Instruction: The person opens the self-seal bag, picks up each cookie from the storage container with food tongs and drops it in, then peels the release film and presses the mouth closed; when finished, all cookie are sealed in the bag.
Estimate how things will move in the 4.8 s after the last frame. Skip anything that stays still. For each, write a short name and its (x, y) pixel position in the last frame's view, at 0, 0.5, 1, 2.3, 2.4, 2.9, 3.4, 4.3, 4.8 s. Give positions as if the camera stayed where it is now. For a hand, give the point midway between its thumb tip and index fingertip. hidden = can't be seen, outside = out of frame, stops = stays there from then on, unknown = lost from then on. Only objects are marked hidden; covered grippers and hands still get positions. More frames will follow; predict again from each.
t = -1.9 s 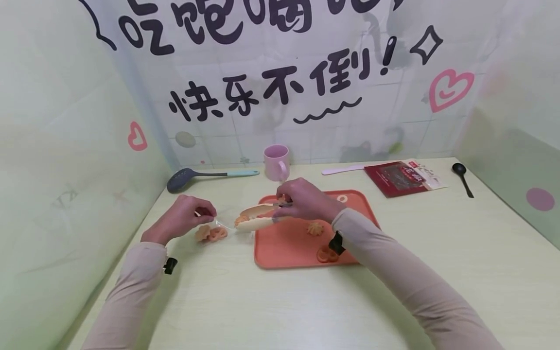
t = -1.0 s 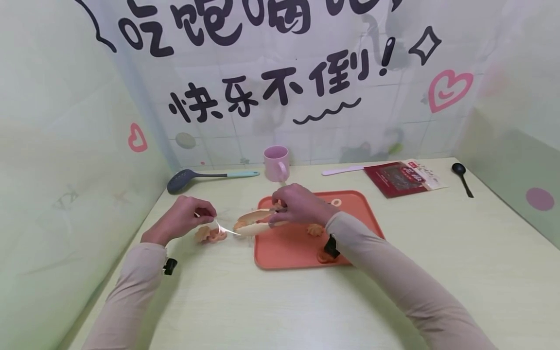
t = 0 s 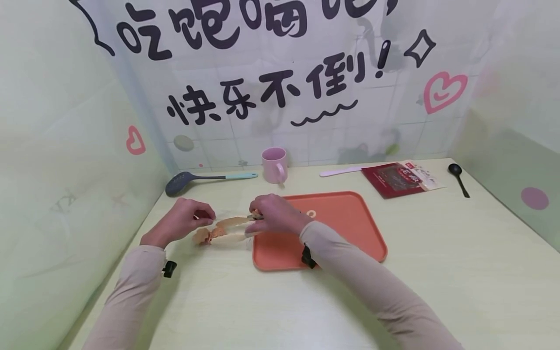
beige food tongs: (253, 222) (283, 220) (328, 221) (353, 219) (353, 220) (344, 216) (344, 216) (337, 220) (324, 216)
flower-shaped cookie: (313, 231) (313, 231) (313, 231) (309, 229) (309, 228) (300, 229) (299, 228) (299, 228) (287, 225)
right hand: (250, 226) (278, 222) (324, 221) (352, 221) (351, 221) (342, 220) (342, 218) (335, 221) (323, 217)

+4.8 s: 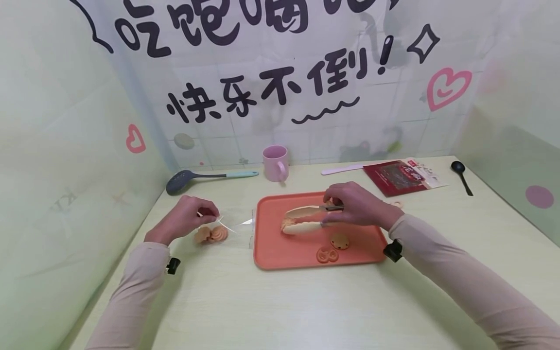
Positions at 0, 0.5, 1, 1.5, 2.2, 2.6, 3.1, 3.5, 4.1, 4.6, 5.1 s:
beige food tongs: (326, 215) (307, 216) (292, 219) (284, 219) (280, 219) (272, 219) (266, 221) (263, 219) (258, 219) (257, 220) (262, 219)
flower-shaped cookie: (288, 224) (269, 224) (255, 228) (247, 228) (245, 226) (237, 228) (231, 229) (228, 227) stops
right hand: (324, 216) (304, 216) (290, 221) (281, 222) (278, 221) (269, 222) (262, 221) (261, 220) (256, 220) (255, 221) (259, 220)

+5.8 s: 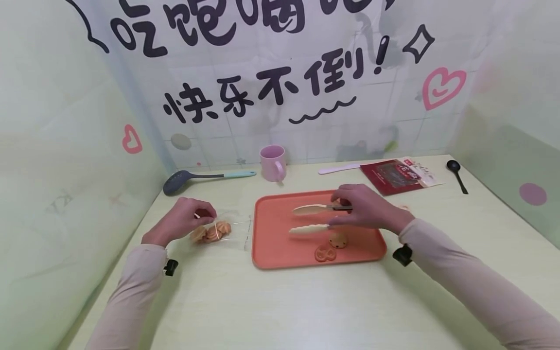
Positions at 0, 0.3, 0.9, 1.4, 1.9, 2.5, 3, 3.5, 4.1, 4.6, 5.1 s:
beige food tongs: (334, 216) (350, 219) (385, 235) (386, 235) (385, 232) (374, 222) (364, 218) (352, 214) (333, 211) (317, 213) (297, 213)
round chocolate-chip cookie: (339, 240) (339, 240) (339, 240) (339, 240) (336, 234) (323, 226) (316, 223) (307, 219) (290, 218) (276, 220) (256, 222)
right hand: (331, 217) (350, 220) (387, 234) (387, 237) (387, 234) (372, 225) (362, 219) (351, 215) (332, 212) (315, 214) (294, 213)

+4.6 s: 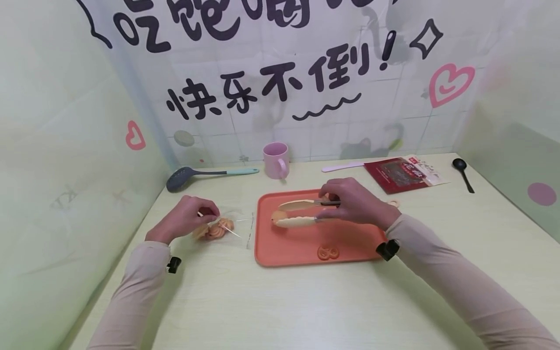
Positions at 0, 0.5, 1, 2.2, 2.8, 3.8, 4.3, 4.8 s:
beige food tongs: (320, 211) (301, 211) (286, 211) (274, 215) (271, 214) (275, 213) (271, 212) (266, 216)
round chocolate-chip cookie: (279, 218) (258, 219) (245, 221) (238, 226) (235, 223) (238, 228) stops
right hand: (319, 212) (297, 211) (283, 213) (269, 218) (266, 214) (270, 216) (268, 215) (264, 216)

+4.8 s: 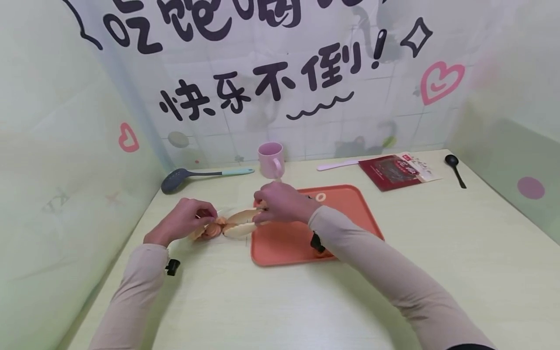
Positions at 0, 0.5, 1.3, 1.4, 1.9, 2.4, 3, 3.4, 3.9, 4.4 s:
beige food tongs: (261, 216) (330, 207) (371, 221) (369, 217) (356, 211) (350, 216) (333, 210) (301, 208) (275, 210) (273, 213)
pretzel-shaped cookie: (322, 252) (322, 252) (323, 248) (319, 241) (308, 234) (307, 232) (289, 224) (262, 217) (241, 220) (237, 225)
right hand: (259, 216) (322, 211) (365, 228) (364, 225) (351, 217) (346, 220) (327, 213) (297, 210) (274, 213) (268, 215)

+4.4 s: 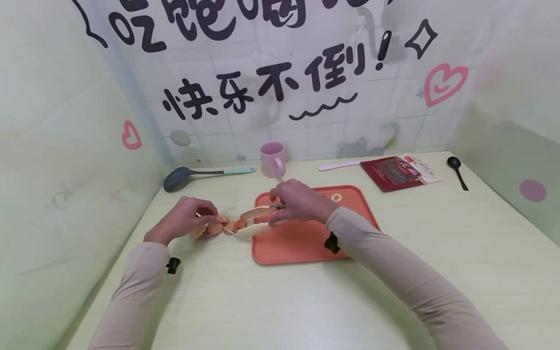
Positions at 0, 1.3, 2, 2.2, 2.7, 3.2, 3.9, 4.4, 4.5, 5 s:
beige food tongs: (276, 214) (271, 216) (355, 203) (385, 201) (425, 206) (427, 214) stops
left hand: (215, 220) (215, 221) (213, 220) (212, 212) (238, 201) stops
right hand: (271, 216) (267, 216) (354, 202) (385, 200) (427, 207) unknown

